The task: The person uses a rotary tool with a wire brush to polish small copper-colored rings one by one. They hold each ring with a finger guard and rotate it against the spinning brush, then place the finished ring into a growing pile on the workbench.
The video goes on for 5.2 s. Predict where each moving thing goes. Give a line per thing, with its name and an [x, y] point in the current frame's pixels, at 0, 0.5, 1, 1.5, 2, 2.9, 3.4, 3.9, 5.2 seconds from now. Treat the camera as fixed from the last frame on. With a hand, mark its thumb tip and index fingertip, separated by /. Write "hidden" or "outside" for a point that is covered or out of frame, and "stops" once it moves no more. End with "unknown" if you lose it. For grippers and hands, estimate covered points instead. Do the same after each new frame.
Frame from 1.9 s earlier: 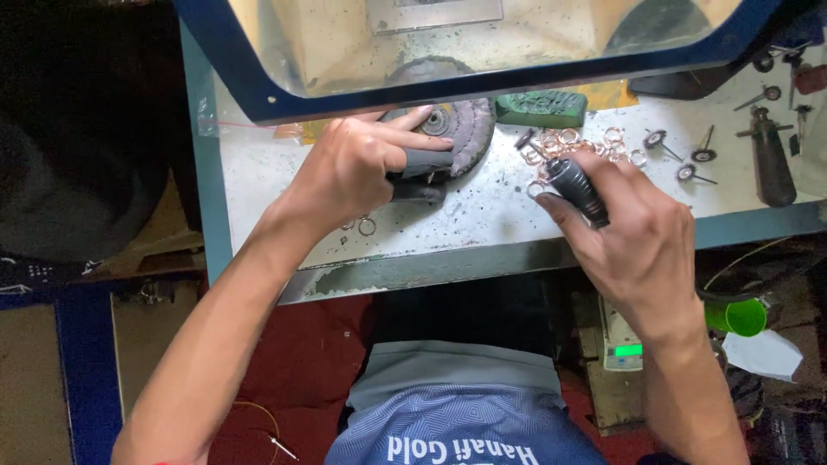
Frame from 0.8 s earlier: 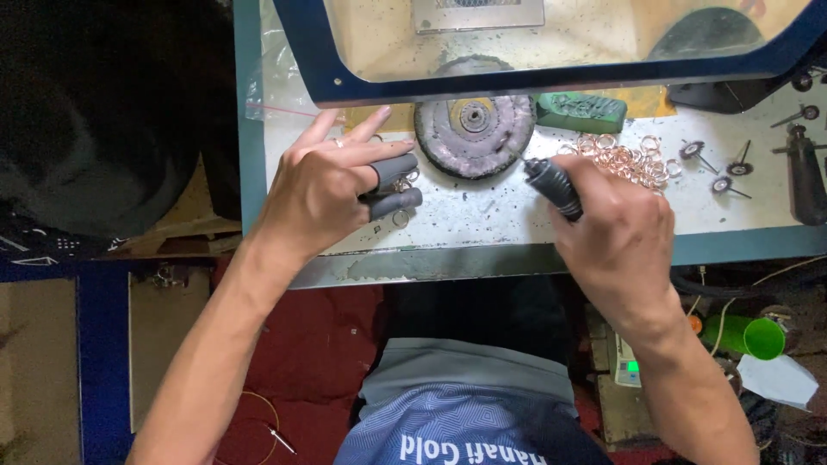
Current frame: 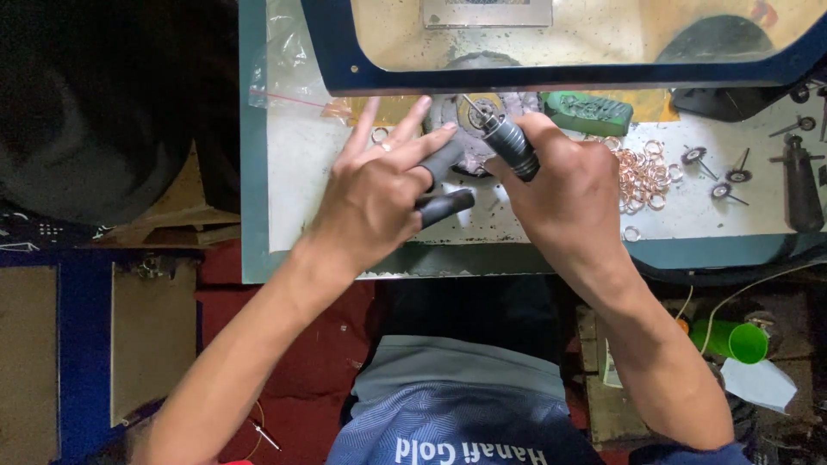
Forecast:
rotary tool with brush: [508, 142] [497, 143] [597, 172] [657, 158] [655, 159] [525, 195] stops
left hand: [431, 187]/[426, 196] [441, 185]/[458, 177] [435, 166]/[439, 202] [446, 179]/[438, 198] [437, 173]/[440, 195] [428, 152]/[432, 189] [432, 150]/[434, 186] stops
right hand: [489, 154]/[511, 119] [479, 160]/[494, 137] [582, 178]/[599, 152] [645, 162]/[667, 138] [644, 163]/[660, 141] [511, 213]/[530, 179] [511, 209]/[529, 177] [515, 211]/[524, 171] [516, 203]/[524, 167]

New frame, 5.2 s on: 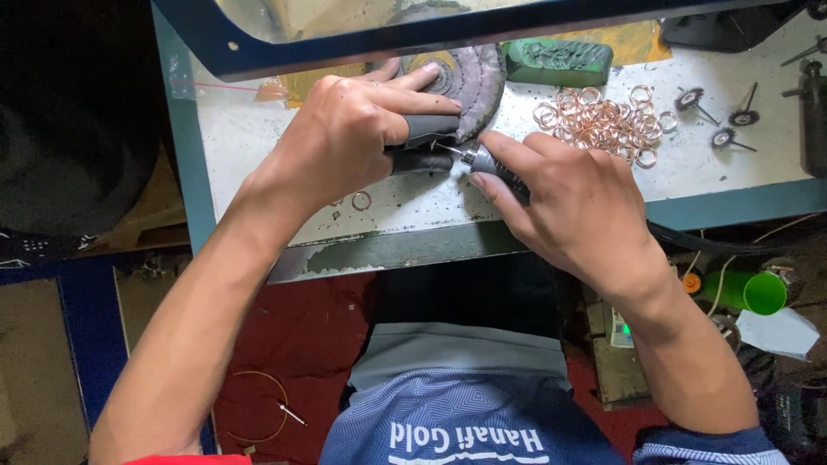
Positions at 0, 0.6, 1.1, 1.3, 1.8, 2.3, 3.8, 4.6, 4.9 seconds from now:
left hand: [377, 127]/[384, 162] [383, 128]/[386, 161] [388, 128]/[395, 157] [382, 125]/[398, 152] [380, 129]/[403, 158] [382, 126]/[396, 162] [382, 128]/[391, 163] [380, 127]/[397, 163] [379, 124]/[415, 155]

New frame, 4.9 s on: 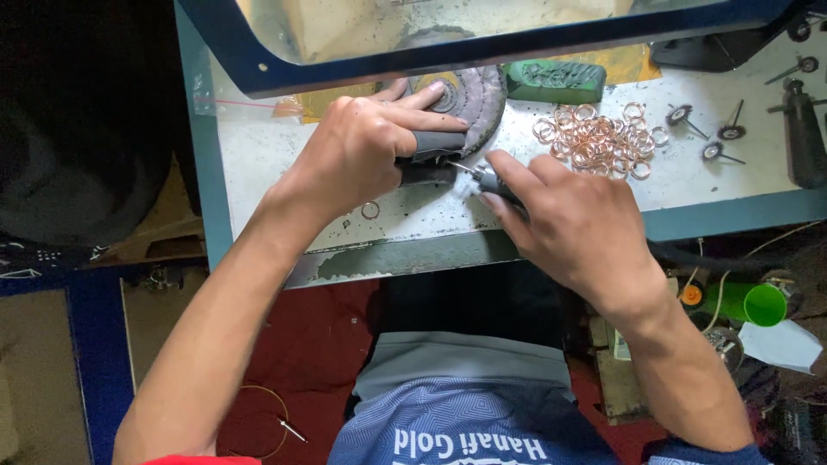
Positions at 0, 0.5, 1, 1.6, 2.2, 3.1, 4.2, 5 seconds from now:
rotary tool with brush: [494, 181] [543, 195] [543, 191] [580, 150] [550, 116] [456, 136] [630, 124] [491, 180]
small copper ring: [438, 160] [439, 166] [401, 173] [356, 182] hidden hidden hidden hidden
left hand: [389, 139]/[422, 167] [382, 142]/[417, 176] [392, 140]/[389, 201] [376, 199]/[350, 186] [349, 229]/[324, 214] [398, 166]/[409, 179] [389, 163]/[378, 201] [386, 148]/[394, 188]
right hand: [482, 204]/[496, 160] [528, 206]/[546, 162] [528, 202]/[546, 162] [558, 161]/[575, 113] [547, 137]/[557, 99] [441, 162]/[459, 104] [611, 125]/[641, 133] [479, 199]/[491, 150]

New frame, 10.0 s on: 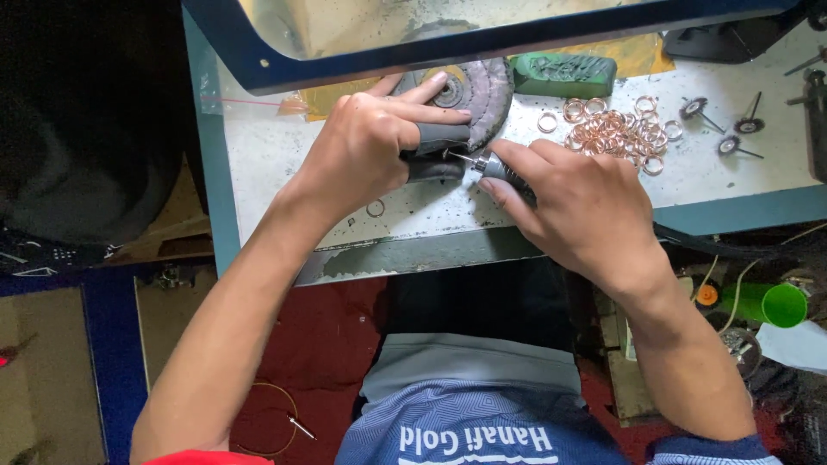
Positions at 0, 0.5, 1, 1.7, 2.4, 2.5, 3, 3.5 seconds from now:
rotary tool with brush: [500, 171] [500, 171] [637, 159] [559, 148] [499, 137] [474, 129] [471, 131] [628, 115]
small copper ring: [446, 154] [445, 155] [401, 160] hidden hidden hidden hidden hidden
left hand: [405, 138]/[414, 176] [390, 144]/[411, 176] [361, 159]/[393, 172] [374, 206]/[346, 166] [392, 179]/[382, 201] [420, 172]/[402, 178] [401, 165]/[412, 173] [388, 159]/[379, 193]
right hand: [484, 185]/[496, 147] [486, 190]/[501, 149] [596, 169]/[625, 124] [555, 152]/[571, 116] [477, 156]/[502, 128] [464, 149]/[473, 123] [453, 159]/[478, 100] [611, 119]/[638, 95]

